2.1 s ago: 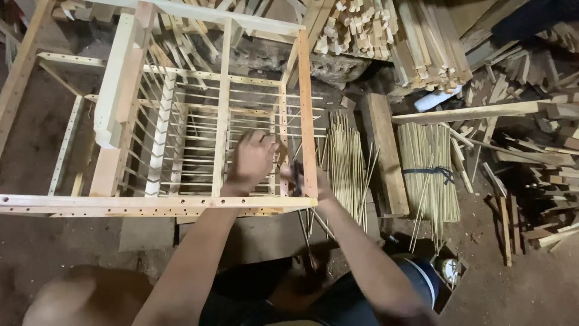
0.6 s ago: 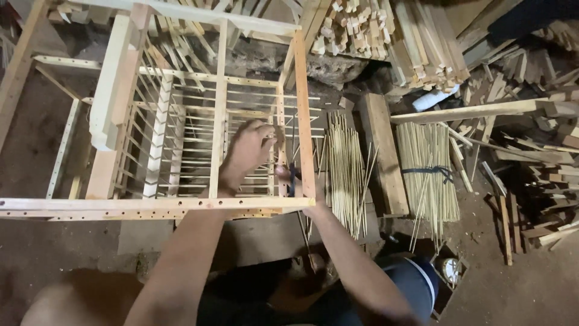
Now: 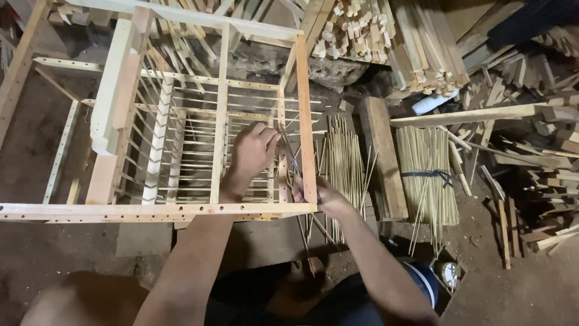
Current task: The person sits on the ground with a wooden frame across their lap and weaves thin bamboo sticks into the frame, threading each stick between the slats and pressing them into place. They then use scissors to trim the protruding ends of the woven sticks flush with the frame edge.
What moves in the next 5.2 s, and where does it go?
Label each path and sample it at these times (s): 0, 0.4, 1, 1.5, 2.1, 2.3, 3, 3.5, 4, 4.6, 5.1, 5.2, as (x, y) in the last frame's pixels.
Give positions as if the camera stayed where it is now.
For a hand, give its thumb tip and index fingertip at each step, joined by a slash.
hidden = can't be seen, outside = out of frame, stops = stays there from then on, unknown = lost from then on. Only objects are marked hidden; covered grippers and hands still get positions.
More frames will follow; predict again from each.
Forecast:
black-handled scissors: (294, 163) (288, 148) (292, 156) (295, 154) (295, 159) (296, 169) (288, 136) (292, 147) (292, 148) (293, 147) stops
left hand: (276, 138)/(275, 137) (276, 138)/(274, 136) (270, 136)/(264, 137) (262, 133)/(258, 127) (277, 135)/(277, 127) (277, 129)/(276, 128) (276, 126)/(277, 124) (273, 125)/(269, 126) (271, 130)/(267, 129) (269, 131)/(264, 129) (264, 127)/(258, 127) (270, 122)/(260, 115)
right hand: (296, 178)/(296, 192) (290, 161)/(290, 173) (276, 163)/(284, 173) (277, 158)/(286, 171) (275, 163)/(284, 174) (298, 185)/(303, 183) (287, 147)/(289, 158) (271, 145)/(278, 160) (276, 152)/(285, 164) (275, 161)/(271, 152) (275, 149)/(288, 166) (271, 145)/(284, 163)

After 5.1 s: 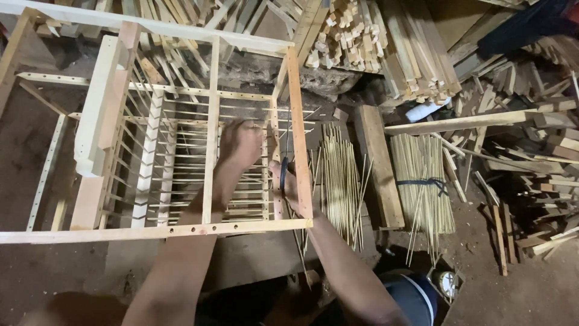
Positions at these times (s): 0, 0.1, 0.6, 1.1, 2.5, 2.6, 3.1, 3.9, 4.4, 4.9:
black-handled scissors: (286, 157) (286, 155) (292, 170) (296, 172) (289, 154) (290, 154) (292, 155) (284, 130) (291, 141) (286, 139)
left hand: (256, 137)/(251, 137) (262, 132)/(252, 125) (267, 130)/(267, 131) (270, 127)/(267, 130) (252, 123)/(257, 127) (255, 126)/(261, 130) (274, 123)/(269, 123) (272, 118)/(268, 119) (270, 120)/(267, 119) (254, 109)/(254, 115)
right hand: (267, 160)/(281, 178) (262, 157)/(275, 175) (283, 176)/(283, 184) (291, 177)/(290, 190) (278, 163)/(288, 174) (278, 161)/(287, 175) (275, 159)/(286, 177) (283, 133)/(285, 152) (289, 138)/(285, 146) (269, 143)/(267, 151)

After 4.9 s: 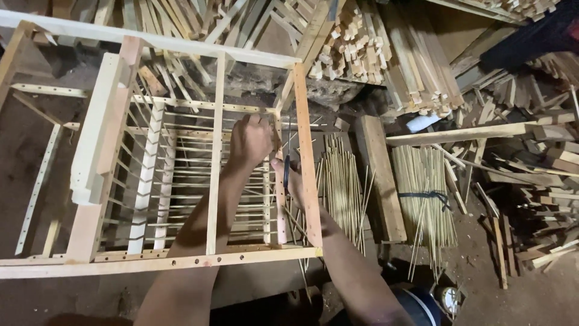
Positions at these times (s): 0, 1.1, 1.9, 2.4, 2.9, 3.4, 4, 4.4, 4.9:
black-handled scissors: (288, 156) (293, 159) (292, 143) (285, 128) (292, 151) (291, 145) (309, 140) (323, 184) (294, 237)
left hand: (256, 125)/(256, 131) (267, 128)/(263, 120) (274, 123)/(270, 122) (275, 123)/(270, 120) (271, 123)/(265, 126) (271, 122)/(262, 123) (267, 127)/(262, 130) (263, 144)/(260, 136) (291, 265)/(284, 269)
right hand: (271, 159)/(268, 168) (273, 167)/(274, 176) (292, 155)/(292, 173) (285, 140)/(287, 152) (290, 158)/(290, 169) (298, 161)/(292, 160) (313, 183)/(289, 150) (307, 188)/(305, 191) (291, 252)/(290, 255)

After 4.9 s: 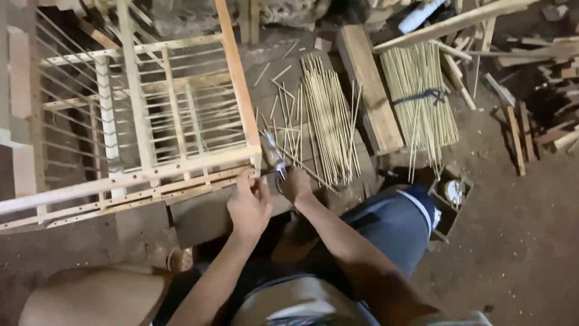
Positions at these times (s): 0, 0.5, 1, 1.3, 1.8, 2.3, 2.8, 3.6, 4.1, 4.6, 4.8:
black-handled scissors: (277, 159) (270, 171) stops
thin bamboo stick: hidden hidden hidden (308, 93) (321, 42) (319, 21) (322, 42) (298, 119) (296, 122) (290, 122) (271, 126)
left hand: (263, 177)/(257, 182) (286, 175)/(281, 169) (297, 167)/(292, 163) (307, 160)/(303, 157) (316, 139)/(317, 140) (308, 124)/(304, 123) (284, 147)/(284, 146) outside/(7, 135) outside/(35, 165) (25, 141)/(46, 172) (28, 142)/(49, 171)
right hand: (290, 180)/(290, 183) (303, 155)/(305, 160) (316, 152)/(315, 156) (313, 131)/(311, 132) (321, 93)/(316, 96) (313, 74)/(310, 73) (297, 104)/(305, 95) (181, 134)/(193, 139) (182, 138)/(188, 147) (195, 140)/(201, 146) (172, 146)/(176, 151)

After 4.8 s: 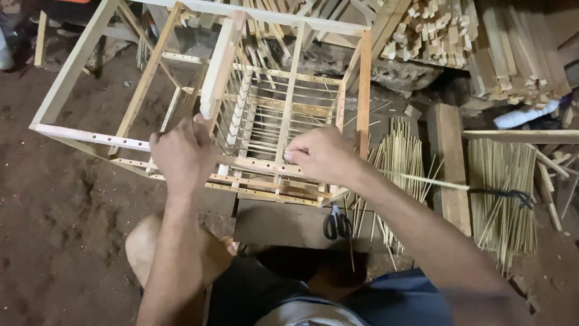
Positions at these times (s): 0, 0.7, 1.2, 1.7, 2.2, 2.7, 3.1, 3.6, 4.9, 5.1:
thin bamboo stick: (366, 169) (336, 159) (321, 160) (305, 161) (319, 154) stops
thin bamboo stick: hidden hidden hidden hidden hidden hidden (364, 201) (434, 141) (414, 155) (412, 158)
left hand: (197, 122)/(196, 146) (205, 140)/(209, 131) (203, 140)/(207, 129) (226, 153)/(225, 143) (385, 209)/(379, 206) (365, 214)/(360, 210) (359, 212)/(355, 210) (376, 196)/(367, 184) (212, 79)/(197, 81) (208, 76)/(209, 97)
right hand: (291, 159)/(291, 163) (250, 150)/(262, 155) (237, 150)/(246, 158) (255, 148)/(248, 140) (415, 179)/(412, 182) (368, 197)/(369, 198) (367, 190)/(369, 197) (404, 171)/(400, 170) (322, 132)/(327, 136) (324, 135)/(327, 139)

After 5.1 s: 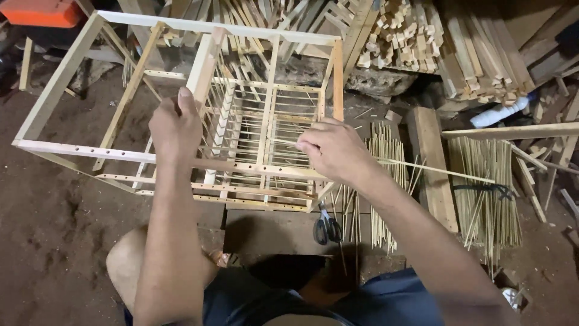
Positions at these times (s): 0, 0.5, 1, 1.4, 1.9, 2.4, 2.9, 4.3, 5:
thin bamboo stick: (385, 160) (368, 148) (352, 148) (329, 141) (314, 145) (309, 149) (295, 146) stops
thin bamboo stick: hidden hidden hidden hidden hidden hidden hidden (440, 170) (396, 145)
left hand: (186, 91)/(189, 111) (185, 91)/(193, 110) (189, 90)/(199, 117) (185, 96)/(197, 118) (189, 98)/(200, 121) (198, 95)/(206, 120) (359, 202)/(359, 197) (388, 214)/(387, 218) (189, 83)/(190, 96)
right hand: (300, 142)/(303, 146) (286, 143)/(290, 146) (292, 146)/(292, 151) (267, 136)/(265, 132) (239, 148)/(238, 151) (234, 145)/(231, 147) (384, 125)/(381, 115) (407, 203)/(409, 196) (302, 131)/(314, 139)

